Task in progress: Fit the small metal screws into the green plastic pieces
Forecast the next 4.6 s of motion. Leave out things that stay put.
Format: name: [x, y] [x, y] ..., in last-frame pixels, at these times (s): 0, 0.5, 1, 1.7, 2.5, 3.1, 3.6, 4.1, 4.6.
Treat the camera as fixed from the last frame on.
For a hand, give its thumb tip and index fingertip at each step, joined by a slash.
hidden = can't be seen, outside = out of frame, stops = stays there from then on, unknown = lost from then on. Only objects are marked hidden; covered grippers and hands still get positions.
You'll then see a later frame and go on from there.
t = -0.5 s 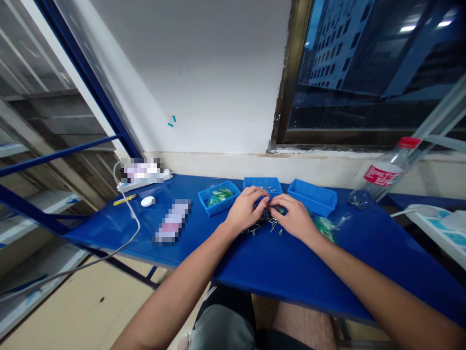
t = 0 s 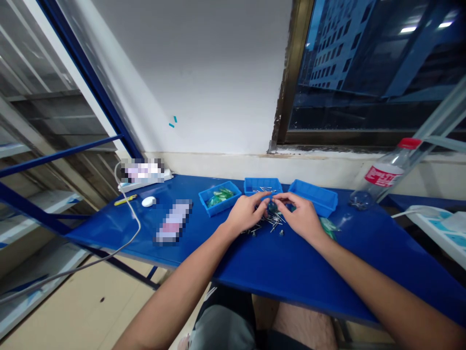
left hand: [270, 202]/[274, 193] [270, 200]/[275, 197] [270, 206]/[265, 201] [269, 203]/[265, 196] [271, 203]/[272, 200] [265, 208]/[272, 198] [276, 206]/[274, 192] [270, 209]/[273, 188] [271, 201]/[270, 194]
right hand: [277, 201]/[274, 199] [274, 204]/[272, 203] [275, 202]/[272, 195] [276, 201]/[276, 201] [277, 200]/[277, 194] [275, 212]/[271, 204] [277, 206]/[273, 203] [273, 205]/[272, 206] [275, 198]/[273, 200]

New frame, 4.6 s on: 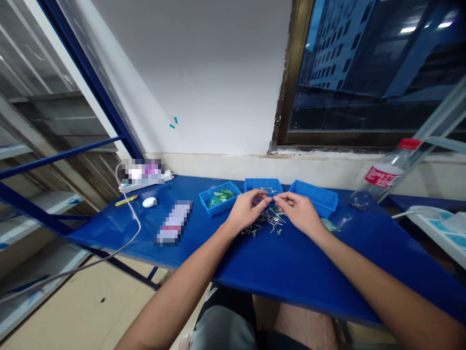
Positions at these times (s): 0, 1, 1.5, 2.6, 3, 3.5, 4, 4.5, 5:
left hand: [271, 201]/[270, 194] [266, 212]/[271, 209] [267, 200]/[269, 195] [272, 206]/[274, 201] [271, 201]/[271, 194] [278, 208]/[277, 197] [272, 210]/[270, 185] [268, 200]/[268, 183] [276, 216]/[279, 209]
right hand: [275, 199]/[274, 201] [276, 202]/[279, 214] [274, 205]/[274, 201] [274, 203]/[276, 203] [274, 207]/[270, 196] [276, 206]/[274, 203] [274, 205]/[272, 204] [277, 201]/[274, 204] [279, 196]/[275, 201]

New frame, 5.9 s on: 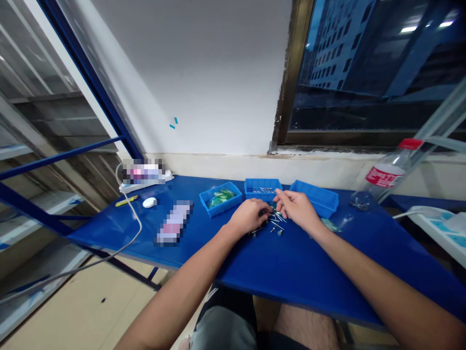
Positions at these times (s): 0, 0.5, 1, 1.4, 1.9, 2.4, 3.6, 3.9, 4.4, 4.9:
left hand: [268, 216]/[273, 214] [267, 213]/[272, 213] [266, 210]/[270, 210] [265, 206]/[267, 202] [270, 199]/[267, 196] [274, 201]/[274, 197] [276, 207]/[278, 204] [271, 206]/[271, 195] [269, 211]/[272, 192] [267, 202]/[264, 183]
right hand: [276, 190]/[275, 203] [275, 199]/[273, 208] [275, 202]/[275, 209] [275, 203]/[274, 207] [272, 208]/[272, 204] [275, 204]/[277, 202] [276, 207]/[273, 207] [273, 208]/[268, 203] [272, 206]/[270, 204] [275, 204]/[271, 208]

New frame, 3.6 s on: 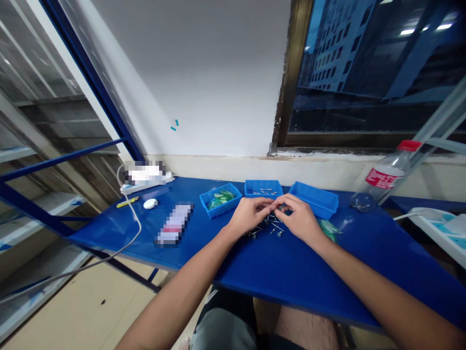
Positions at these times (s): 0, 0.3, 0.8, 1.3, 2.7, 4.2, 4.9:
left hand: [276, 209]/[278, 205] [271, 207]/[271, 196] [269, 213]/[272, 193] [267, 203]/[264, 184] [266, 217]/[274, 214] [278, 208]/[276, 206] [269, 214]/[275, 196]

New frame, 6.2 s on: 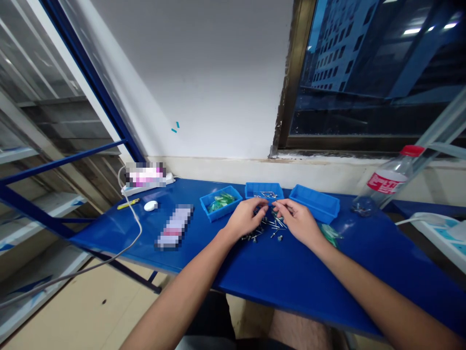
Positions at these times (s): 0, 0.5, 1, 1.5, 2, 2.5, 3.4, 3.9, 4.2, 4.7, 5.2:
small green plastic piece with screws: hidden hidden hidden [280, 208] [272, 205] [276, 202] [269, 203] stops
left hand: [268, 209]/[272, 204] [272, 227]/[275, 220] [267, 218]/[270, 218] [269, 217]/[274, 208] [266, 211]/[270, 195] [271, 215]/[274, 207] [271, 211]/[269, 197] stops
right hand: [277, 205]/[273, 207] [274, 201]/[276, 211] [280, 217]/[274, 215] [282, 211]/[277, 210] [277, 208]/[277, 195] [276, 206]/[281, 197] [276, 206]/[275, 206] [273, 210]/[273, 206] stops

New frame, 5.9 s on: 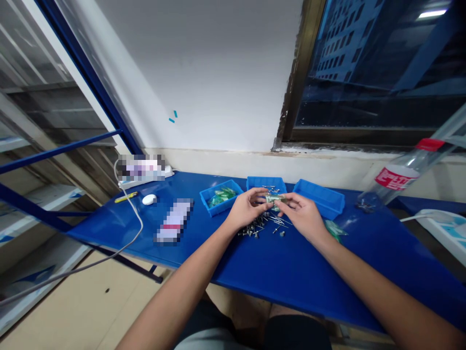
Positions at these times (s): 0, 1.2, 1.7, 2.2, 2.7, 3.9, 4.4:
left hand: [274, 206]/[269, 193] [240, 191]/[237, 198] [261, 197]/[265, 195] [270, 205]/[274, 205] [269, 206]/[272, 205] [269, 205]/[272, 196] [274, 205]/[276, 203]
right hand: [277, 203]/[278, 199] [268, 218]/[265, 212] [272, 215]/[266, 216] [279, 211]/[273, 210] [278, 211]/[271, 211] [280, 203]/[270, 195] [276, 207]/[268, 198]

